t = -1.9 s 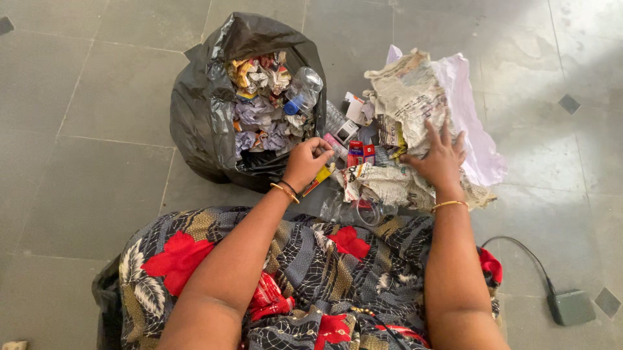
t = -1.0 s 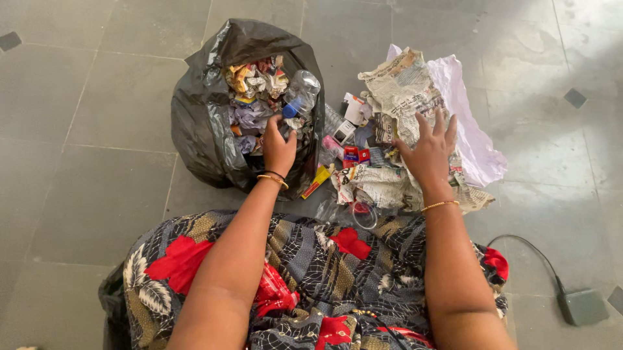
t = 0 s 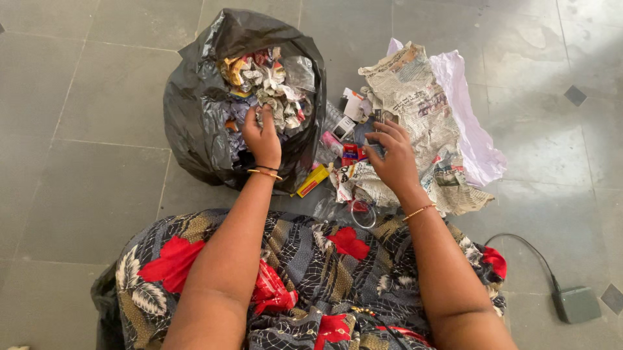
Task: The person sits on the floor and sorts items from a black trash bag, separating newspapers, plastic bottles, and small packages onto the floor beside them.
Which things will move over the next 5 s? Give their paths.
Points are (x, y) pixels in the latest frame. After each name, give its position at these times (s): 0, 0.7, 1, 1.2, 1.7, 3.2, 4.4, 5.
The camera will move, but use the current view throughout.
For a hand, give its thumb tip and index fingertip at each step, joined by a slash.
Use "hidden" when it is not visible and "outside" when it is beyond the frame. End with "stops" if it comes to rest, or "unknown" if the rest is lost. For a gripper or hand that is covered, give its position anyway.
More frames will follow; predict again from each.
newspaper sheet with small photos and teal strip: (281, 102) (348, 141) (350, 141) (352, 140) (368, 123) (354, 140) (383, 125) (439, 129)
left hand: (269, 107)/(271, 111) (335, 139)/(341, 136) (334, 138)/(338, 134) (332, 136)/(334, 131) (312, 122)/(309, 125) (298, 118)/(303, 113) (313, 133)/(311, 122) (304, 120)/(307, 112)
right hand: (365, 149)/(368, 138) (353, 154)/(363, 123) (361, 147)/(362, 138) (375, 141)/(371, 140) (419, 127)/(416, 123) (406, 130)/(408, 122) (457, 122)/(450, 121) (513, 131)/(527, 132)

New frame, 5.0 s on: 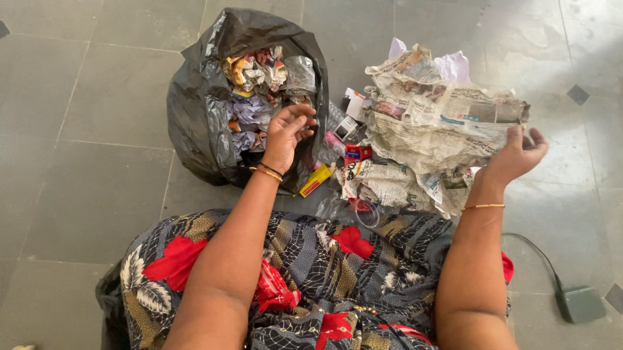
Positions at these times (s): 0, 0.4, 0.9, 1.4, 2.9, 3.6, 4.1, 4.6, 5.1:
clear plastic container: (300, 74) (300, 74) (300, 74) (287, 115) (333, 134) (357, 141) (355, 139) (357, 147) (356, 146)
left hand: (303, 117)/(306, 109) (299, 117)/(303, 115) (314, 148)/(319, 134) (284, 127)/(291, 123) (309, 122)/(330, 128) (360, 156)/(346, 122) (345, 145)/(350, 126) (355, 157)/(358, 134) (353, 162)/(356, 137)
right hand: (515, 126)/(529, 127) (381, 137)/(389, 115) (375, 159)/(384, 128) (375, 159)/(382, 130) (348, 162)/(351, 141) (363, 146)/(362, 145) (369, 144)/(353, 144) (375, 139)/(364, 142) (378, 139)/(365, 140)

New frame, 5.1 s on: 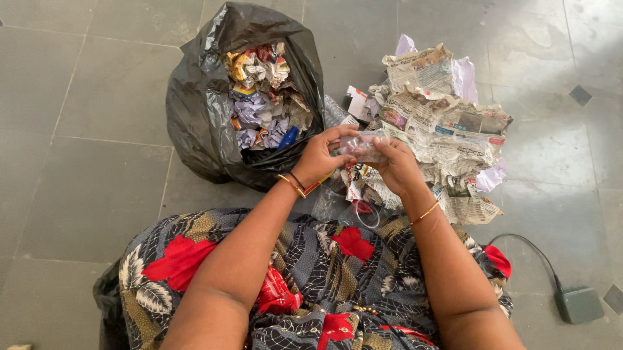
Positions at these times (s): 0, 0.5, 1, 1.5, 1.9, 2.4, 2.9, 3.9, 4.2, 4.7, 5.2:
clear plastic container: (359, 146) (358, 142) (360, 146) (365, 140) (392, 124) (449, 131) (452, 138) stops
small blue bottle: (289, 137) (289, 137) (289, 137) (289, 137) (289, 137) (291, 142) (283, 116) (365, 137) (417, 115) (423, 139) (425, 139)
left hand: (354, 162)/(358, 137) (352, 154)/(352, 126) (354, 159)/(358, 132) (357, 160)/(355, 127) (344, 140)/(343, 124) (288, 149)/(284, 143) (286, 120)/(281, 116) (335, 148)/(336, 138) (319, 131)/(317, 128) (276, 148)/(275, 139) (269, 143)/(271, 139)
right hand: (379, 140)/(366, 140) (368, 144)/(360, 138) (374, 144)/(367, 137) (376, 141)/(373, 140) (404, 126)/(405, 128) (457, 125)/(468, 115) (403, 129)/(404, 128) (378, 141)/(380, 128) (423, 127)/(425, 120) (411, 132)/(409, 128) (400, 133)/(399, 130)

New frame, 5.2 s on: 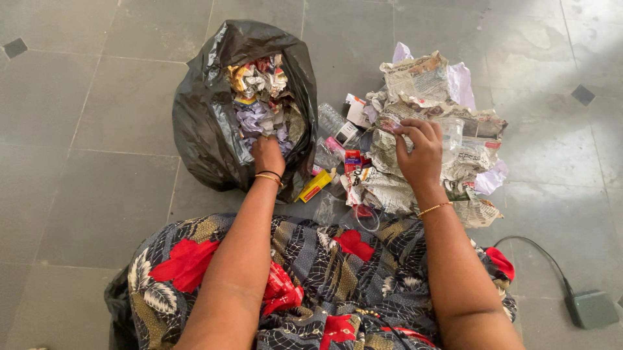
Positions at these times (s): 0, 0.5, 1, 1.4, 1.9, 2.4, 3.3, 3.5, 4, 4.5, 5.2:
crumpled lavender paper: (278, 136) (287, 142) (284, 137) (285, 116) (348, 165) (351, 151) (331, 153) (328, 153) (321, 150) (307, 131) (334, 175)
left hand: (272, 148)/(273, 145) (285, 157)/(279, 140) (286, 148)/(278, 142) (283, 126)/(278, 119) (338, 158)/(348, 152) (355, 165)/(352, 141) (326, 165)/(325, 150) (324, 161)/(323, 152) (307, 149)/(311, 141) (276, 138)/(275, 125) (328, 160)/(331, 149)
right hand: (398, 135)/(398, 133) (392, 140)/(391, 136) (387, 143)/(385, 139) (380, 147)/(378, 142) (350, 177)/(350, 145) (357, 161)/(367, 147) (331, 173)/(339, 163) (332, 172)/(335, 160) (340, 162)/(345, 163) (383, 143)/(380, 146) (334, 172)/(332, 159)

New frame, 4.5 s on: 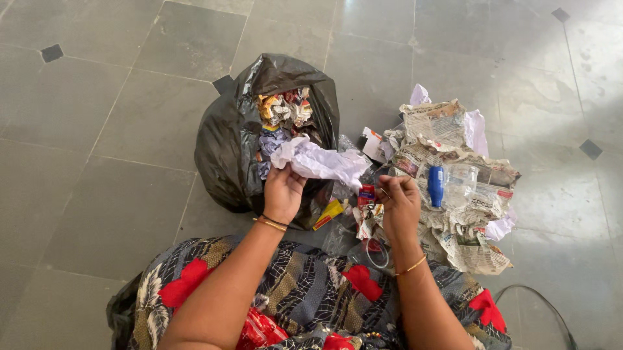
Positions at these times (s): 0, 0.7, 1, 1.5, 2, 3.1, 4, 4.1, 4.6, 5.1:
black trash bag: (268, 136) (268, 136) (268, 136) (268, 136) (268, 136) (268, 136) (269, 136) (272, 140) (278, 143) (278, 141)
crumpled lavender paper: (320, 161) (345, 210) (347, 210) (349, 216) (379, 203) (313, 197) (446, 156) stops
newspaper sheet with dark blue advert: (308, 160) (308, 160) (308, 160) (308, 160) (308, 160) (308, 160) (308, 160) (308, 160) (308, 173) (311, 173)
left hand: (288, 164)/(288, 151) (338, 191)/(342, 180) (346, 213)/(339, 181) (327, 203)/(337, 186) (329, 200)/(335, 185) (276, 151)/(280, 151) (324, 218)/(320, 188) (325, 224)/(325, 196) (323, 230)/(319, 212) (322, 229)/(317, 212)
right hand: (395, 179)/(392, 182) (343, 204)/(342, 190) (345, 198)/(348, 191) (384, 188)/(378, 190) (427, 177)/(417, 175) (338, 198)/(339, 194) (444, 169)/(469, 160) (389, 173)/(394, 161) (316, 193)/(313, 186) (324, 188)/(323, 172)

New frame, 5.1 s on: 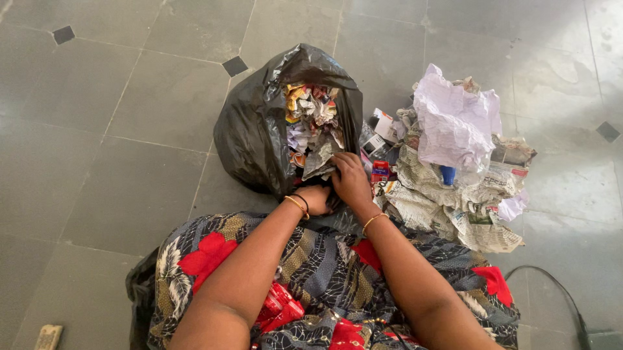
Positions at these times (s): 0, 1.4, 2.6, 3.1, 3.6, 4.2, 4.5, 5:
newspaper sheet with dark blue advert: (321, 156) (313, 130) (372, 141) (388, 138) (451, 124) (459, 130) (470, 133) (488, 139)
left hand: (330, 213)/(325, 197) (311, 135)/(302, 124) (304, 125)/(300, 121) (301, 126)/(300, 126) (310, 131)/(311, 134) (335, 208)/(335, 179) stops
right hand: (333, 172)/(333, 156) (340, 174)/(360, 123) (442, 127)/(438, 122) (458, 126)/(454, 121) (524, 134)/(528, 132) (403, 128)/(405, 125) (409, 146)/(412, 132) (367, 147)/(373, 134)

